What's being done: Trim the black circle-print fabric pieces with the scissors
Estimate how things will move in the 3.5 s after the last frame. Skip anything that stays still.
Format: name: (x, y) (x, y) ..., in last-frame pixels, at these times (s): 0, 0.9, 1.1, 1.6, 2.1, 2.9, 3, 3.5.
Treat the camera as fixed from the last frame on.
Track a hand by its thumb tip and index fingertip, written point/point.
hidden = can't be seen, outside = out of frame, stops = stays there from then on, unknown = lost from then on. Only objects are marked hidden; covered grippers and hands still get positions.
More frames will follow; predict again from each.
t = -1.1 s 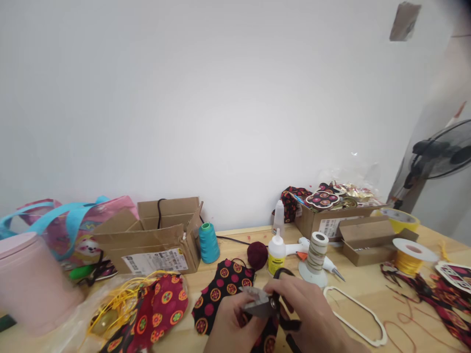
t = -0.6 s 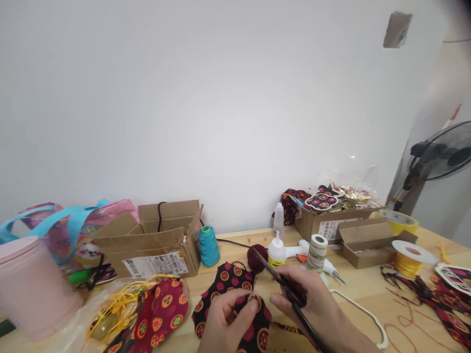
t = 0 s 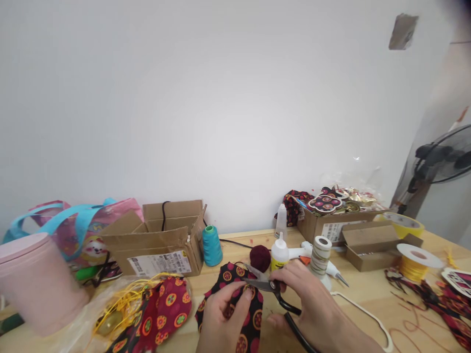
black-handled scissors: (274, 287) (277, 289) (276, 289) (277, 291) (280, 292) (281, 289) (285, 283) (279, 291)
right hand: (271, 316)/(269, 286) (277, 307)/(272, 286) (278, 306)/(272, 285) (281, 306)/(273, 290) (283, 303)/(276, 290) (287, 297)/(278, 287) (288, 294)/(279, 282) (283, 302)/(276, 291)

